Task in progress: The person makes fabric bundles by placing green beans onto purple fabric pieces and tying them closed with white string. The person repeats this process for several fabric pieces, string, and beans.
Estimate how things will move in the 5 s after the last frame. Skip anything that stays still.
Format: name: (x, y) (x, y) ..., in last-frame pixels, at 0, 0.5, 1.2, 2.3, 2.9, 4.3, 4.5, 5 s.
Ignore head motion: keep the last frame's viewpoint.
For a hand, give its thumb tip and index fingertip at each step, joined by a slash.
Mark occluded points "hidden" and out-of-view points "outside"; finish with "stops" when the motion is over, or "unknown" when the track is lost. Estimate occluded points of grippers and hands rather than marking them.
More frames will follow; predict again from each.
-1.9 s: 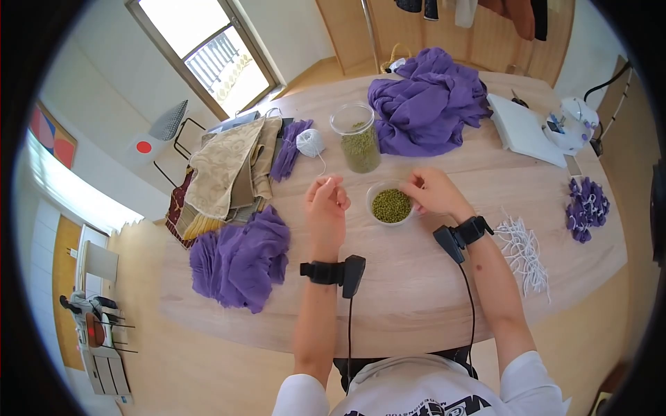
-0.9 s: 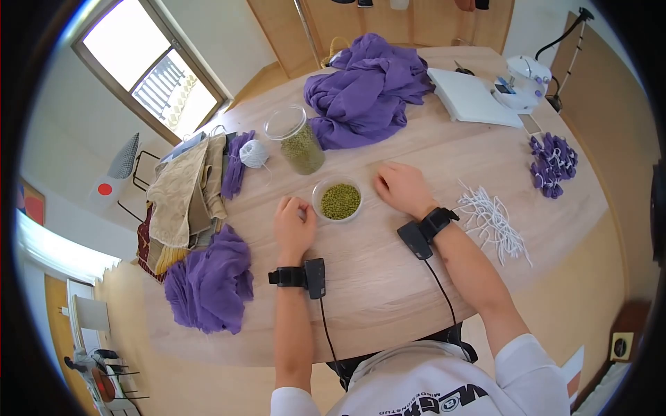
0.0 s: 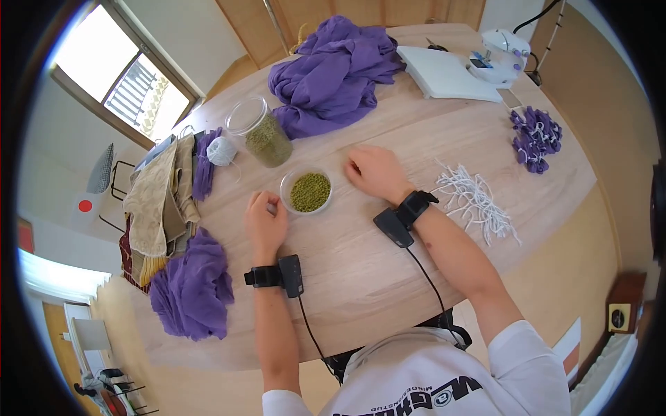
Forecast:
large pile of tied purple bundles: (535, 137) (535, 137) (535, 137) (535, 137) (535, 137) (535, 137) (535, 137) (521, 138)
right hand: (348, 165)/(354, 164) (350, 166)/(355, 166) (349, 165)/(354, 164) (351, 166)/(356, 166) (354, 176)/(361, 175) (410, 116)/(414, 118) (494, 102)/(506, 87) (495, 158)/(509, 135)

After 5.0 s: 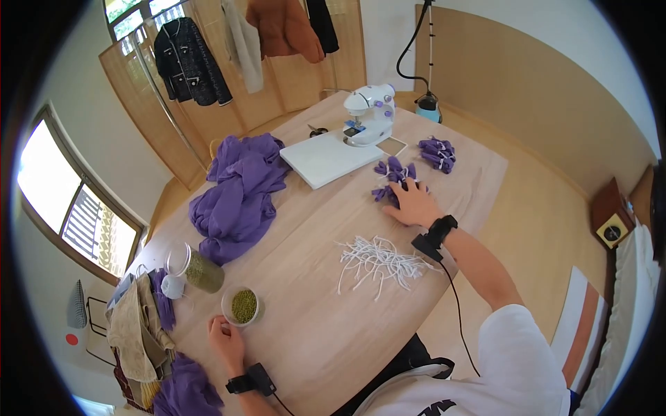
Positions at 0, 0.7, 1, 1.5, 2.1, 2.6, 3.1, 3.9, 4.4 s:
large pile of tied purple bundles: (406, 181) (404, 194) (401, 198) (392, 196) stops
right hand: (387, 213)/(394, 184) (404, 177)/(412, 171) (377, 178)/(377, 169) (364, 190)/(353, 184) (373, 196)/(372, 196) (367, 199)/(368, 199) (369, 196)/(367, 197) (358, 204)/(360, 204) (288, 251)/(288, 247)

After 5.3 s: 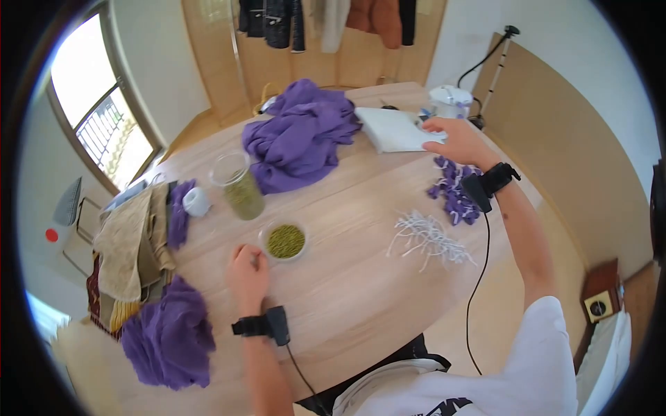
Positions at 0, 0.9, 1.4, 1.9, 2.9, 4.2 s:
small bunch of tied purple bundles: hidden (447, 175) (426, 183) (394, 184) stops
right hand: (426, 145)/(426, 129) (469, 176)/(469, 158) (447, 198)/(445, 176) (400, 180)/(396, 176) (427, 215)/(430, 214) (423, 213)/(423, 210)

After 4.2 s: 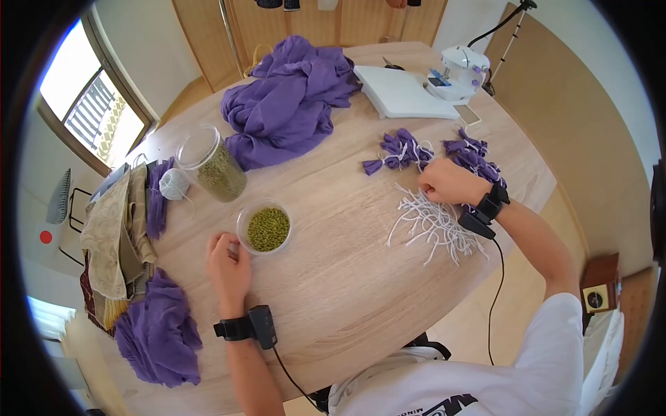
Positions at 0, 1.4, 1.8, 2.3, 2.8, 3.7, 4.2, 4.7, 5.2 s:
small bunch of tied purple bundles: (401, 151) (401, 151) (387, 157) (393, 162) stops
small purple fabric piece: hidden hidden hidden (405, 142) (376, 131) (266, 173) (264, 173) (243, 165) (242, 174)
short white string: hidden hidden hidden hidden (381, 158) (268, 205) (264, 209) (243, 200) (254, 200)
left hand: (241, 244)/(237, 243) (241, 244)/(238, 243) (240, 246)/(237, 246) (241, 246)/(238, 246) (213, 234)/(211, 234) (258, 207)/(243, 191) (260, 208)/(251, 192) (233, 201)/(219, 203) (220, 203)/(210, 198)
right hand: (432, 193)/(432, 190) (398, 121)/(398, 112) (389, 169)/(383, 146) (413, 147)/(412, 137) (371, 125)/(386, 141) (270, 183)/(271, 171) (261, 183)/(285, 176) (260, 188)/(250, 178) (262, 191)/(251, 174)

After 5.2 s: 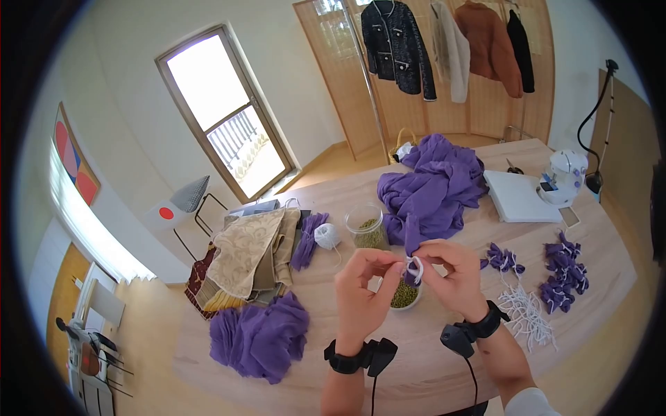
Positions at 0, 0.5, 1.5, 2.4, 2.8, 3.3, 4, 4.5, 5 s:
small purple fabric piece: (412, 252) (410, 251) (417, 254) (409, 257) (410, 251) (417, 248) (404, 259) (406, 274) (523, 199)
short white string: (415, 268) (413, 273) (415, 274) (407, 269) (403, 255) (401, 254) (396, 263) (350, 252) (375, 259)
left hand: (396, 265)/(392, 260) (400, 268)/(399, 260) (401, 276)/(404, 268) (396, 271)/(398, 266) (396, 263)/(395, 260) (392, 256)/(398, 258) (388, 273)/(389, 267) (338, 256)/(343, 256) (366, 264)/(375, 268)
right hand: (419, 264)/(417, 253) (420, 266)/(414, 255) (417, 271)/(421, 262) (415, 269)/(417, 263) (422, 249)/(424, 250) (423, 249)/(417, 253) (404, 272)/(406, 258) (417, 279)/(410, 266) (532, 209)/(525, 198)

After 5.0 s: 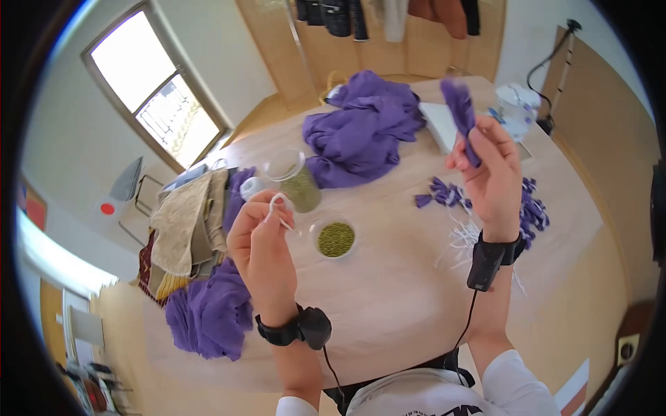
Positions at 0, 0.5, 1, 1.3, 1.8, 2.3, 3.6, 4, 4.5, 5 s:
small purple fabric piece: (462, 120) (591, 148) (384, 207) (328, 217) (329, 226) (326, 233) (322, 231) (322, 237) (313, 227) (314, 223)
short white string: (280, 207) (472, 239) hidden hidden hidden hidden hidden hidden hidden hidden
left hand: (270, 214)/(282, 218) (482, 246)/(481, 243) (368, 202)/(375, 193) (313, 209)/(313, 209) (310, 222)/(296, 232) (308, 230)/(303, 221) (301, 220)/(295, 219) (305, 225)/(302, 218) (306, 226)/(301, 207) (301, 223)/(295, 201)
right hand: (475, 131)/(464, 119) (595, 168)/(590, 151) (397, 207)/(394, 201) (342, 198)/(349, 197) (351, 211)/(355, 204) (349, 211)/(353, 208) (350, 235)/(346, 230) (329, 233)/(332, 227) (317, 233)/(322, 229) (316, 226)/(321, 221)

